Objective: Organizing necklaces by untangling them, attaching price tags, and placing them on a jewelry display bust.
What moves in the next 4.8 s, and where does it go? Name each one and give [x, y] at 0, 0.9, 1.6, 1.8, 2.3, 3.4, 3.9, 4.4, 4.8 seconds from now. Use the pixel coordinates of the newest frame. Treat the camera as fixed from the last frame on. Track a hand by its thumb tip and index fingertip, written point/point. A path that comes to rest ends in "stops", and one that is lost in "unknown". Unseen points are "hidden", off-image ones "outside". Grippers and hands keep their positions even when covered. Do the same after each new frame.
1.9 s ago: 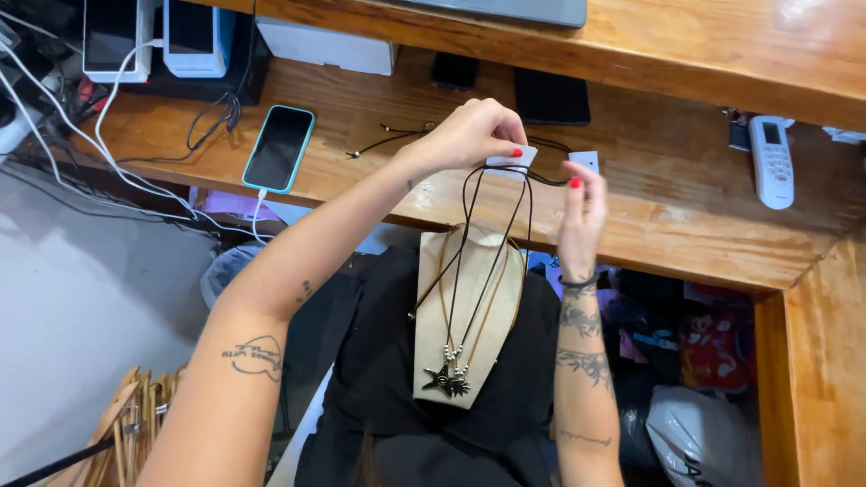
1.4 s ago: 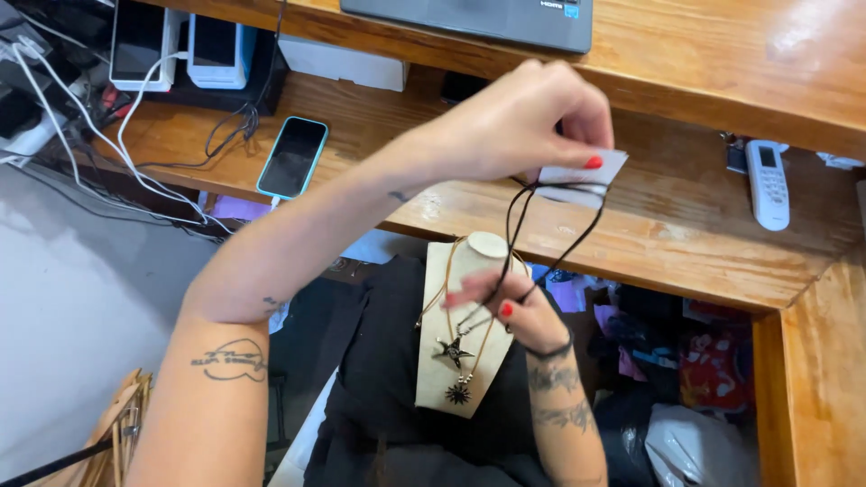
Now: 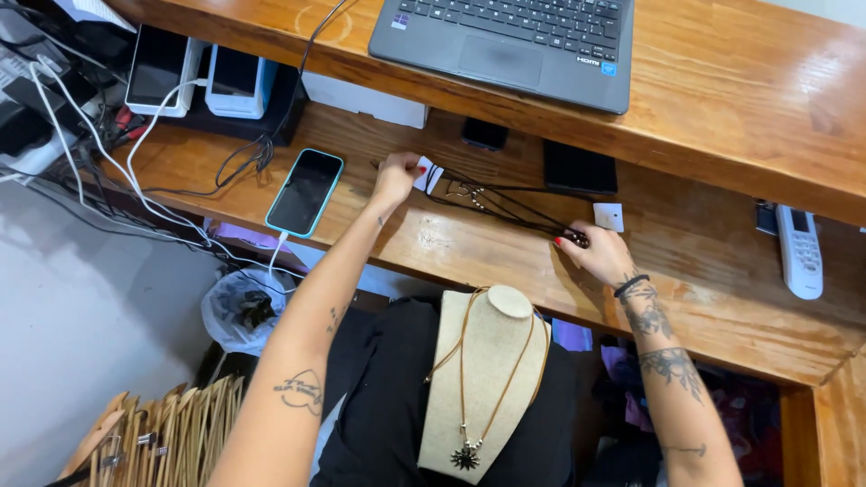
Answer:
tan cord necklace with sun pendant: [487, 376] [490, 367] [502, 387] [517, 391] [541, 375] [512, 249] [501, 260] stops
left hand: [422, 171]/[426, 163] [485, 279]/[496, 275] [523, 370]/[540, 316] [547, 426]/[566, 418] [514, 391]/[521, 425] [451, 232]/[433, 245] [473, 250]/[455, 250] [443, 245]/[445, 245] [441, 296]/[449, 293]
right hand: [557, 243]/[564, 234] [538, 285]/[526, 284] [538, 354]/[542, 351] [537, 369]/[540, 369] [589, 346]/[594, 347] [586, 250]/[582, 251] [577, 267]/[584, 278] [596, 293]/[613, 284] [573, 330]/[557, 324]

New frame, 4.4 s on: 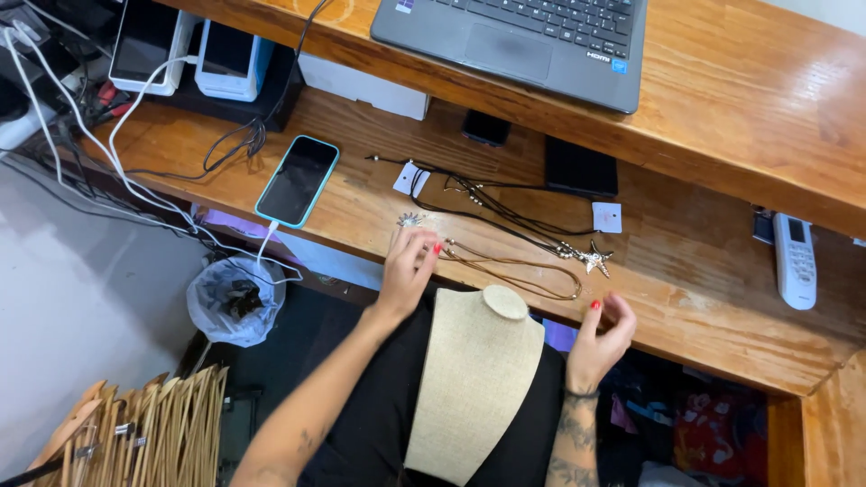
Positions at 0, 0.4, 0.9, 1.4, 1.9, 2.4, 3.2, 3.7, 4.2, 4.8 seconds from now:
tan cord necklace with sun pendant: [494, 266] [494, 266] [494, 266] [491, 259] [481, 228] outside [487, 365] [488, 368] [485, 384] [492, 387]
left hand: [439, 249]/[441, 249] [435, 303]/[443, 300] [441, 306]/[448, 305] [439, 302]/[445, 303] [490, 259]/[466, 207] outside [492, 283]/[493, 288] [475, 297]/[473, 291] [441, 327]/[438, 308] [408, 322]/[409, 334]
right hand: [596, 304]/[613, 296] [571, 344]/[555, 336] [571, 338]/[550, 337] [568, 285]/[579, 293] [525, 216]/[530, 206] outside [519, 276]/[517, 269] [525, 289]/[525, 280] [550, 362]/[558, 342] [559, 401]/[550, 382]

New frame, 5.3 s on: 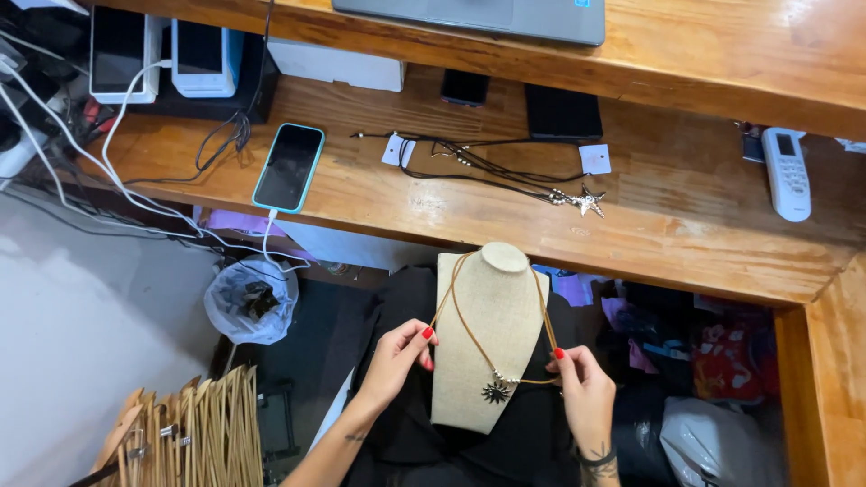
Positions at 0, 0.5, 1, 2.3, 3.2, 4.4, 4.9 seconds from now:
black cord necklace with starfish pendant: [491, 181] [491, 181] [491, 181] [491, 181] [494, 177] [615, 145] [637, 190]
left hand: [430, 330]/[436, 348] [379, 281]/[376, 292] [319, 245]/[324, 259] [467, 405]/[470, 403] [412, 161]/[383, 154] [622, 106]/[639, 61] [608, 202]/[638, 198]
right hand: [560, 351]/[552, 364] [606, 336]/[598, 342] [634, 309]/[632, 314] [489, 389]/[484, 390] [511, 383]/[516, 388] [658, 95]/[661, 88] [817, 76]/[811, 76]

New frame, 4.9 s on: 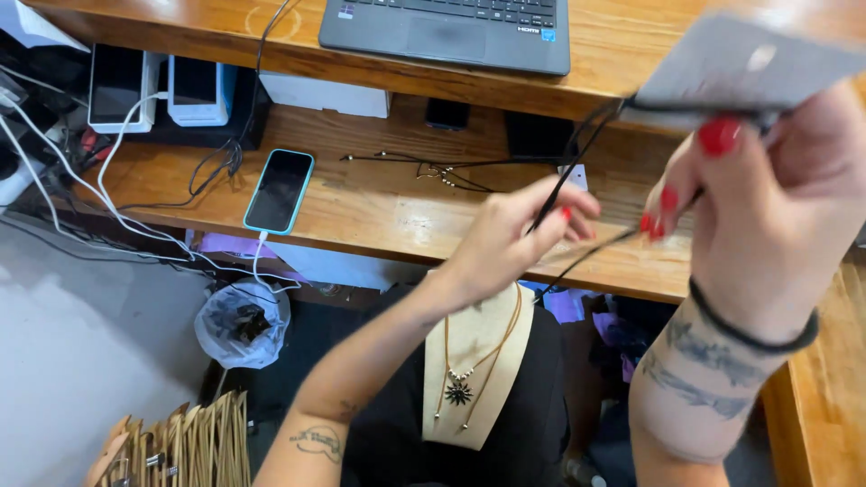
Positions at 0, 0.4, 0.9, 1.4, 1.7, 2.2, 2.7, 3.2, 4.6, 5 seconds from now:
black cord necklace with starfish pendant: [589, 203] [567, 342] [500, 333] [471, 329] [469, 335] stops
black cord necklace with heart pendant: [474, 172] [474, 172] [474, 172] [474, 172] [474, 172] [474, 172] [474, 172] [471, 177] [484, 413] [482, 330]
left hand: [565, 215]/[593, 210] [521, 337]/[532, 334] [473, 405]/[489, 420] [458, 399]/[476, 406] [451, 404]/[468, 405] [442, 427]/[446, 406] [414, 332]/[423, 327] [455, 353]/[465, 355] [483, 424]/[500, 420] [462, 380]/[470, 380]
right hand: [717, 104]/[712, 104] [665, 334]/[666, 319] [559, 247]/[557, 229] [489, 229]/[488, 224] [486, 240]/[487, 237] [487, 240]/[493, 236] [530, 238]/[533, 229] [566, 181]/[574, 182] [573, 405]/[584, 400] [546, 209]/[554, 209]

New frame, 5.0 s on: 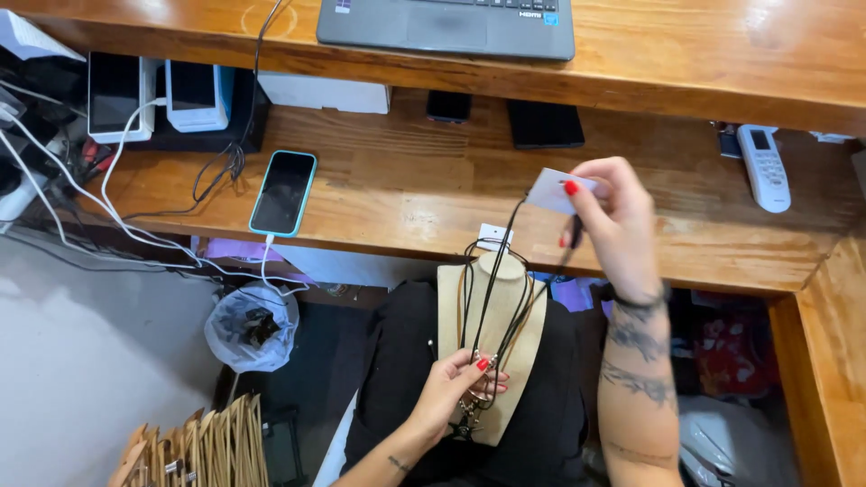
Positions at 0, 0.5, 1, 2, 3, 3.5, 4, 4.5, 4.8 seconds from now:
black cord necklace with heart pendant: [507, 311] [492, 307] [489, 309] [495, 306] [495, 306] [494, 312] [504, 317] [564, 370] [572, 374]
left hand: [486, 365]/[493, 365] [478, 373]/[483, 351] [452, 378]/[464, 368] [448, 268]/[454, 299] [446, 268]/[453, 296] [502, 225]/[503, 189] [519, 213]/[517, 204] [634, 325]/[636, 315] [643, 288]/[649, 271]
right hand: [567, 185]/[575, 185] [513, 197]/[515, 198] [547, 206]/[543, 206] [588, 262]/[556, 291] [588, 262]/[555, 290] [589, 259]/[554, 284] [593, 260]/[563, 268] [517, 372]/[502, 332] [526, 425]/[501, 430]

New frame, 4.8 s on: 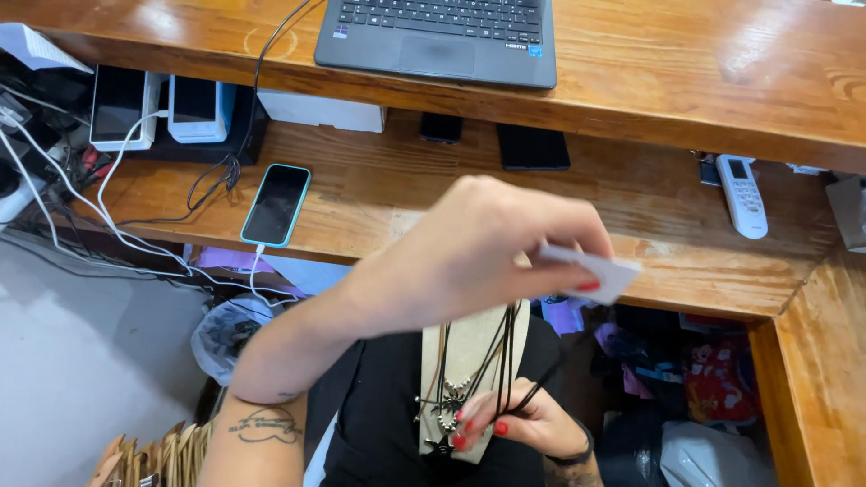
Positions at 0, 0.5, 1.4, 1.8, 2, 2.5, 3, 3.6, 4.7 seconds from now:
black cord necklace with starfish pendant: [463, 354] [463, 354] [463, 354] [463, 354] [472, 295] [486, 238] [485, 358] [416, 167] [479, 164]
black cord necklace with heart pendant: [534, 372] [521, 221] [471, 181] [482, 187] stops
left hand: [591, 285]/[595, 268] [450, 141]/[446, 132] [390, 167]/[377, 155] [477, 238]/[477, 229] [482, 254]/[480, 244] [506, 226]/[506, 213] [493, 432]/[537, 428] [413, 250]/[399, 282] [437, 206]/[430, 201]
right hand: [495, 426]/[472, 432] [573, 279]/[573, 301] [541, 194]/[550, 187] [554, 221]/[551, 221] [539, 238]/[534, 238] [504, 230]/[503, 215] [509, 302]/[503, 289] [596, 180]/[596, 172] [590, 220]/[605, 213]

